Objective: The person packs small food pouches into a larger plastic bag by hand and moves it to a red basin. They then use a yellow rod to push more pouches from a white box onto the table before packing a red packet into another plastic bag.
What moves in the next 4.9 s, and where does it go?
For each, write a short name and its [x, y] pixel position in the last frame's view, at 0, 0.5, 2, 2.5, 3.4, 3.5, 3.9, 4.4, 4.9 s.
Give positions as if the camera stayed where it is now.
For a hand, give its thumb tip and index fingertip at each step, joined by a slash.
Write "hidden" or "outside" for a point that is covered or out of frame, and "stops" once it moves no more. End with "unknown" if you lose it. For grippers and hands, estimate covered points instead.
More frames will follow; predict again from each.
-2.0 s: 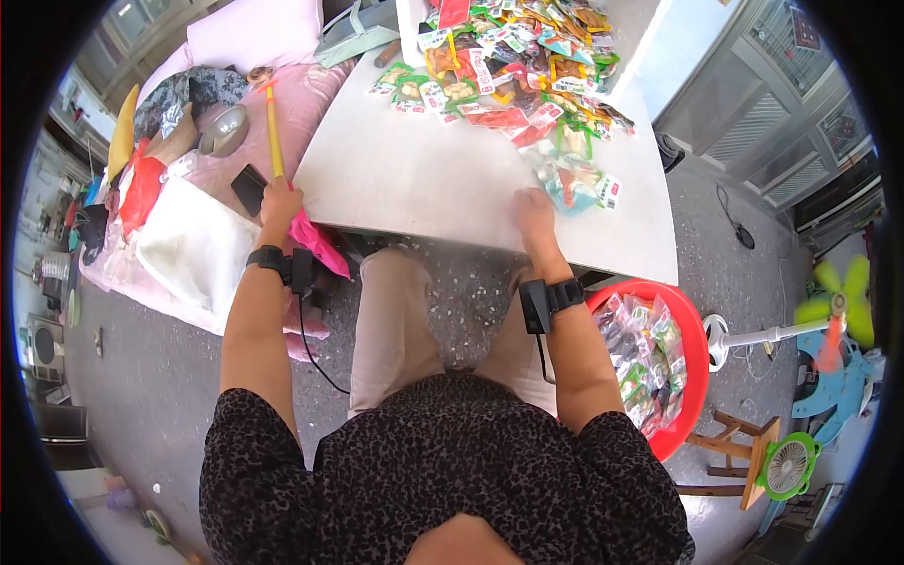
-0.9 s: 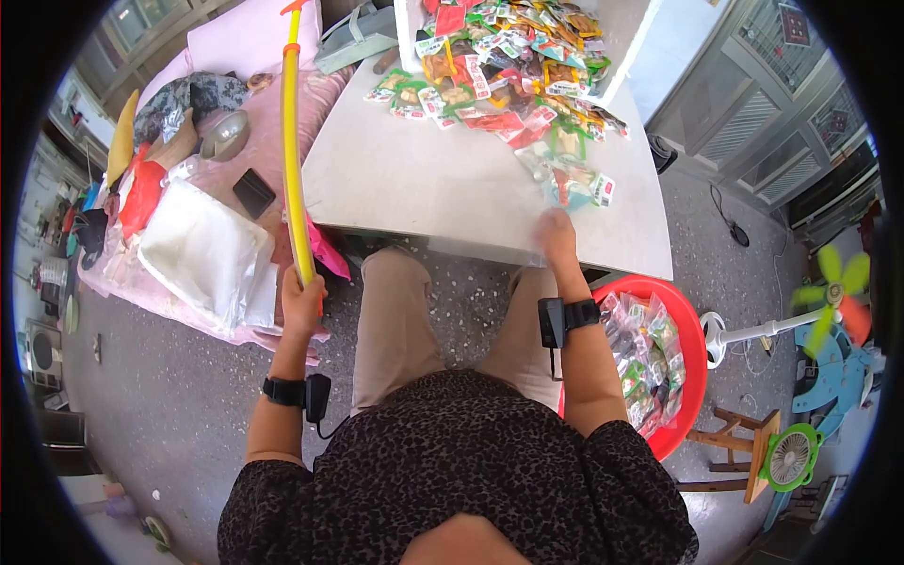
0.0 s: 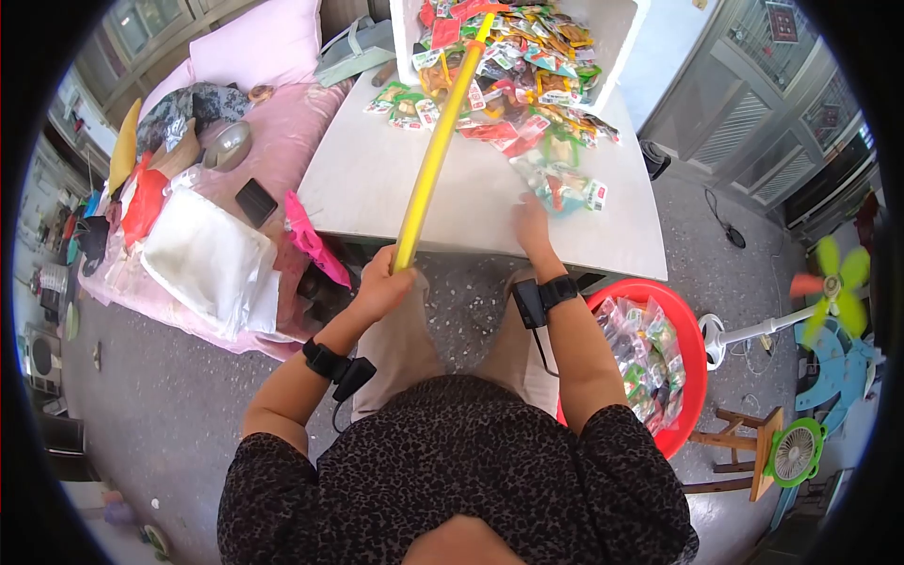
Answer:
yellow rod with orange ends: [439, 145] [517, 121] [545, 124] [557, 118] [574, 164] [588, 140] [587, 93] [560, 164] [539, 203]
left hand: [413, 271]/[408, 254] [492, 246]/[487, 230] [542, 251]/[541, 255] [517, 223]/[511, 198] [405, 223]/[389, 203] [405, 223]/[389, 204] [398, 210]/[385, 195] stops
right hand: [518, 204]/[524, 194] [501, 180]/[504, 172] [534, 165]/[551, 151] [550, 143]/[561, 129] [576, 216]/[589, 195] [583, 196]/[599, 178] [581, 123]/[588, 116] [559, 206]/[564, 197] [549, 273]/[558, 248]

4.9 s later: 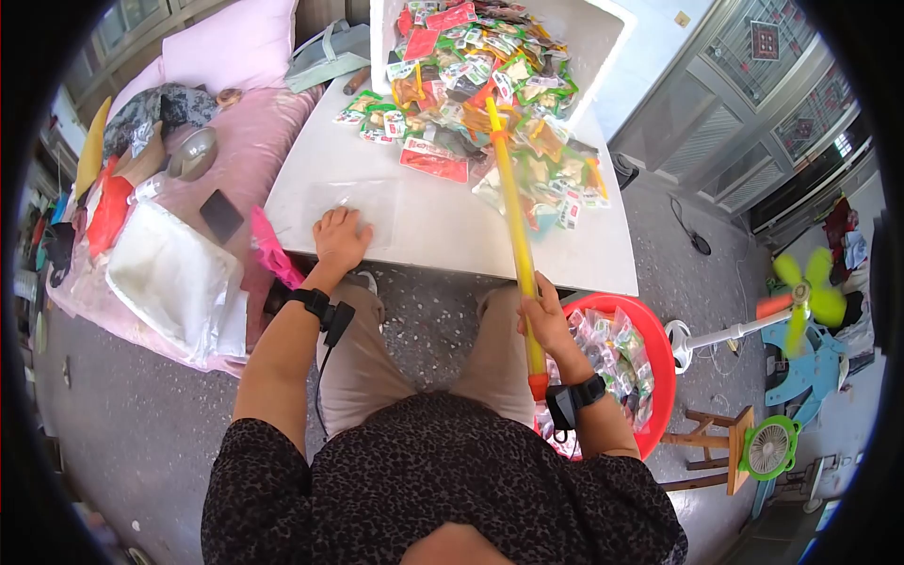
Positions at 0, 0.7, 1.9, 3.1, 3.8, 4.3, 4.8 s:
yellow rod with orange ends: [516, 226] [523, 117] [489, 170] [492, 153] [455, 129] [475, 208] [435, 191]
red packet with white border: [420, 44] [420, 44] [420, 44] [420, 44] [420, 44] [357, 108] [347, 108]
right hand: [525, 297]/[534, 270] [517, 142]/[523, 132] [497, 225]/[504, 205] [502, 208]/[510, 185] [464, 167]/[468, 150] [497, 278]/[505, 250] [460, 247]/[464, 224]

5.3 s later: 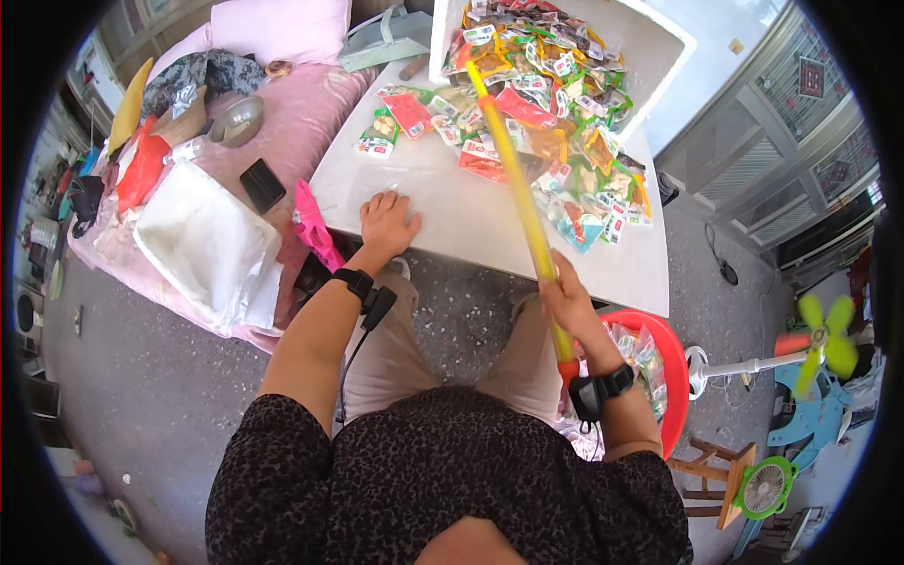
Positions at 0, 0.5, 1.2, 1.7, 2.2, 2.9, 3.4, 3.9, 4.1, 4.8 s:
yellow rod with orange ends: [525, 205] [527, 126] [569, 209] [528, 169] [545, 215] [546, 198] [553, 188] [521, 124] [527, 138] [558, 135]
pile of colorful food pouches: [540, 107] [544, 106] [543, 115] [541, 110] [541, 117] [538, 121] [537, 127] [532, 121] stops
right hand: [542, 284]/[551, 256] [531, 153]/[532, 141] [583, 282]/[590, 257] [535, 200]/[541, 183] [567, 279]/[570, 254] [566, 254]/[569, 231] [567, 245]/[572, 222] [524, 147]/[528, 135] [532, 163]/[535, 144] [568, 170]/[569, 151]

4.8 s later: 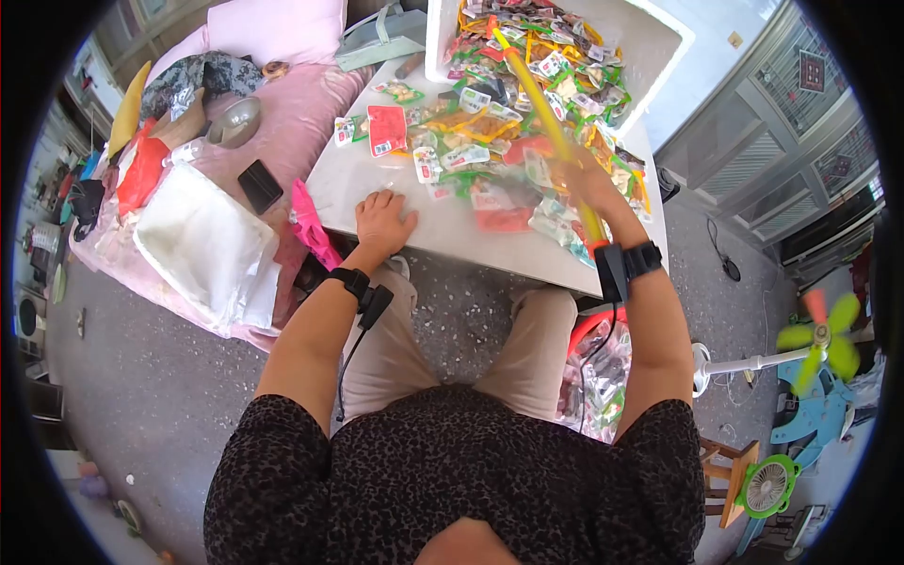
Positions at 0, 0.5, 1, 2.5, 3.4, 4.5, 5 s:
yellow rod with orange ends: [554, 130] [571, 182] [542, 134] [577, 111] [607, 125] [603, 201] [615, 205]
right hand: [565, 165]/[565, 146] [587, 220]/[586, 199] [543, 154]/[542, 144] [573, 128]/[577, 124] [604, 141]/[604, 138] [607, 247]/[611, 229] [615, 245]/[619, 233]

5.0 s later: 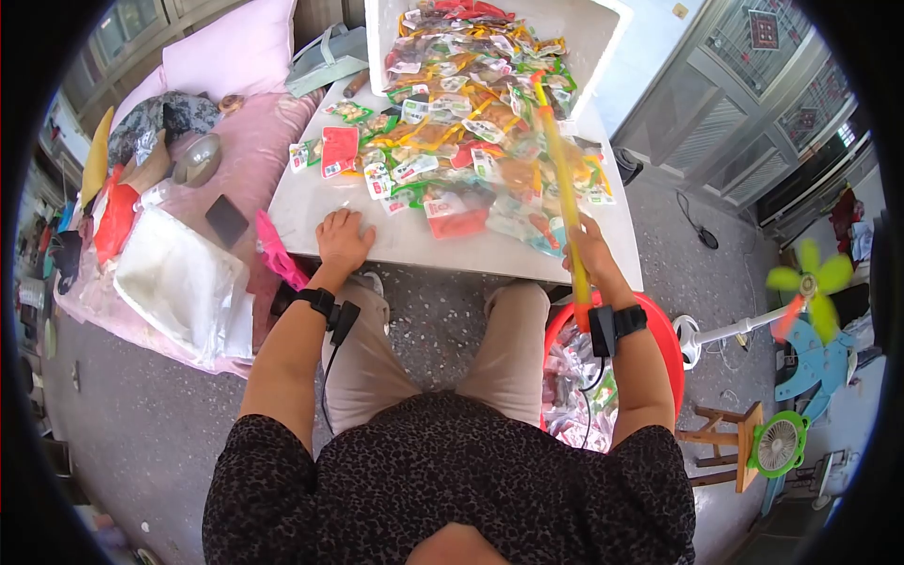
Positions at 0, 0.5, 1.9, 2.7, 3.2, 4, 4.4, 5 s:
yellow rod with orange ends: [566, 191] [548, 243] [555, 212] [567, 218] [572, 249] [516, 121] [529, 182] [520, 228]
pile of colorful food pouches: [470, 127] [478, 128] [473, 130] [472, 132] [477, 134] [472, 127] [470, 128] [466, 145]
right hand: [571, 230]/[575, 218] [558, 319]/[563, 292] [559, 254]/[562, 238] [566, 247]/[570, 235] [574, 296]/[576, 278] [512, 139]/[518, 128] [531, 215]/[535, 200] [528, 312]/[541, 281]

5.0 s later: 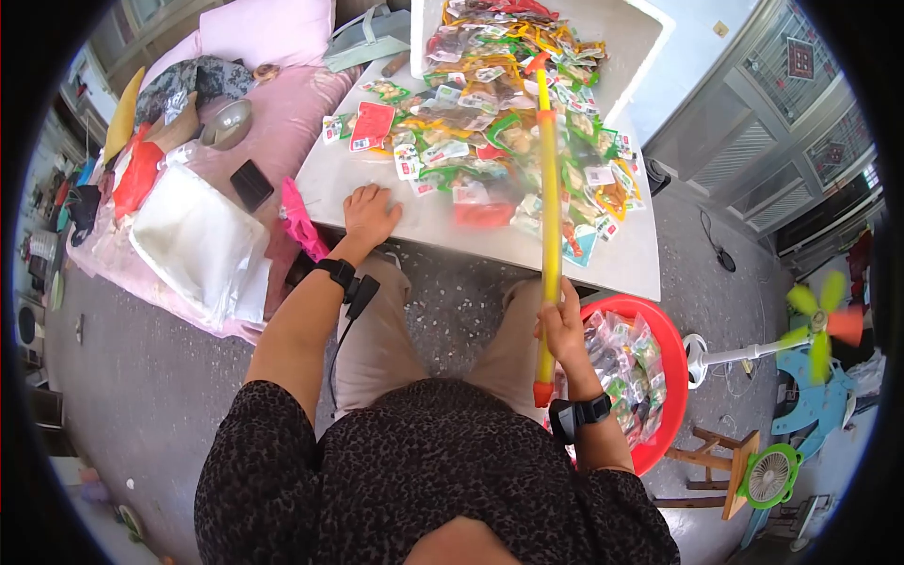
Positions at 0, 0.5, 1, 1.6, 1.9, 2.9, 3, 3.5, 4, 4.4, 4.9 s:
yellow rod with orange ends: [551, 219] [453, 190] [371, 165] [277, 145] [282, 145] stops
red packet with white label: [483, 208] [483, 208] [483, 208] [483, 208] [483, 208] [482, 206] [482, 208] [485, 208] [477, 210] [470, 218] [491, 227]
clear plastic bag: hidden hidden hidden hidden hidden [364, 204] [365, 205] [365, 218] [362, 217] [363, 218] [374, 222]
left hand: [398, 209]/[387, 194] [440, 264]/[440, 252] [391, 273]/[388, 266] [294, 177]/[292, 185] [292, 165]/[290, 170] [432, 221]/[417, 214] [435, 223]/[418, 217] [427, 239]/[414, 237] [414, 238]/[406, 240] [435, 244]/[417, 235] [434, 234]/[423, 222]
right hand: [547, 305]/[563, 276] [477, 275]/[484, 241] [417, 261]/[428, 231] [456, 287]/[457, 272] [461, 284]/[460, 269] [468, 229]/[473, 218] [472, 231]/[477, 220] [478, 231]/[481, 221] [475, 238]/[472, 230] [467, 244]/[464, 236] [514, 216]/[514, 218]

